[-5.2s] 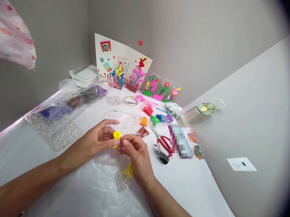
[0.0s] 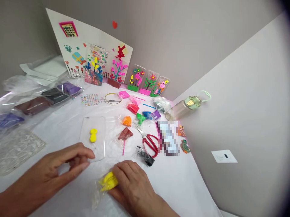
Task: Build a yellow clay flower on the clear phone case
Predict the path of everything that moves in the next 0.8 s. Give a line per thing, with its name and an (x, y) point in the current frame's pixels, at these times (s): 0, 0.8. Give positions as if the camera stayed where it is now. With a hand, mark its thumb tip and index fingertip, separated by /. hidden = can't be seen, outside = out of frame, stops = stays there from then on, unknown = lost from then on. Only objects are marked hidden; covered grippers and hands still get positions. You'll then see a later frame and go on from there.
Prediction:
plastic bag of yellow clay: (107, 183) (106, 176)
left hand: (86, 166)/(90, 161) (95, 174)/(88, 182)
right hand: (105, 193)/(111, 175) (103, 186)/(112, 175)

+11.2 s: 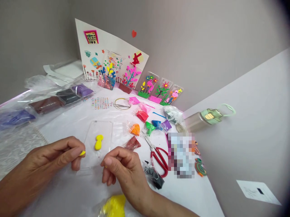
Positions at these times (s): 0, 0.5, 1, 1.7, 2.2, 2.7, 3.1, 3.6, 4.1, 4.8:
small yellow clay petal: hidden hidden (89, 156) (93, 162) (97, 166) stops
right hand: (101, 157)/(103, 166) (100, 161)/(102, 168) (104, 157)/(104, 169) (87, 170)/(99, 167) (86, 171)/(96, 169) (88, 171)/(96, 170) (90, 170)/(97, 170) (90, 168)/(96, 171) (85, 176)/(100, 172) (87, 173)/(98, 170)

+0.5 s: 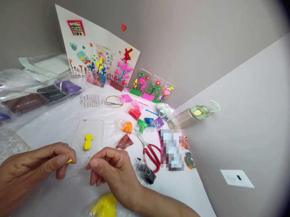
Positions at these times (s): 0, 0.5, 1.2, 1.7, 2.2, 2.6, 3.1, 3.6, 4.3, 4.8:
small yellow clay petal: hidden (76, 157) (80, 163) (84, 167) stops
right hand: (85, 161)/(89, 169) (90, 156)/(92, 170) (71, 172)/(86, 167) (70, 173)/(83, 170) (72, 173)/(83, 171) (75, 172)/(84, 171) (74, 170)/(83, 172) (68, 179)/(87, 173) (71, 175)/(85, 171) (69, 177)/(83, 173)

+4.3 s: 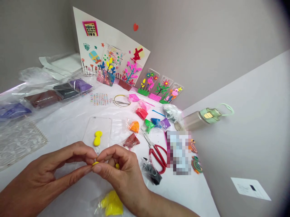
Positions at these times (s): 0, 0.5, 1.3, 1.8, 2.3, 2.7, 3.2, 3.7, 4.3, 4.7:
left hand: (88, 168)/(88, 159) (92, 167)/(91, 158) (93, 162)/(92, 156) (94, 159)/(93, 154) (92, 159)/(94, 161) (90, 157)/(96, 159) (92, 159)/(95, 156) (91, 160)/(94, 157) (93, 157)/(83, 166) (92, 159)/(85, 166)
right hand: (86, 169)/(97, 166) (85, 170)/(95, 168) (86, 166)/(94, 163) (87, 165)/(93, 167) (84, 169)/(91, 169) (87, 167)/(92, 168) (85, 170)/(93, 170) (88, 173)/(93, 170) (86, 167)/(95, 166) (84, 171)/(94, 168)

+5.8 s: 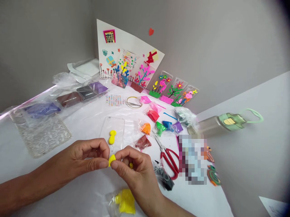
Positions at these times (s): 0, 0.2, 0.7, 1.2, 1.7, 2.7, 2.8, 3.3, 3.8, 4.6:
small yellow clay petal: (111, 160) (111, 159) (112, 159) (112, 156) (112, 156) (108, 136) stops
small yellow clay lump: (131, 165) (131, 165) (132, 164) (133, 164) (133, 162) (135, 156) stops
left hand: (110, 161)/(102, 164) (110, 163)/(103, 166) (113, 158)/(104, 164) (111, 155)/(105, 160) (111, 153)/(109, 157) (108, 135)/(106, 137) (108, 135)/(106, 138) (108, 136)/(105, 139) (107, 135)/(104, 137) (105, 134)/(105, 134)
right hand: (106, 163)/(113, 166) (108, 163)/(112, 166) (109, 162)/(111, 162) (111, 160)/(112, 160) (113, 157)/(114, 157) (121, 147)/(119, 155) (121, 147)/(119, 155) (120, 148)/(118, 156) (119, 149)/(117, 158) (119, 151)/(117, 160)

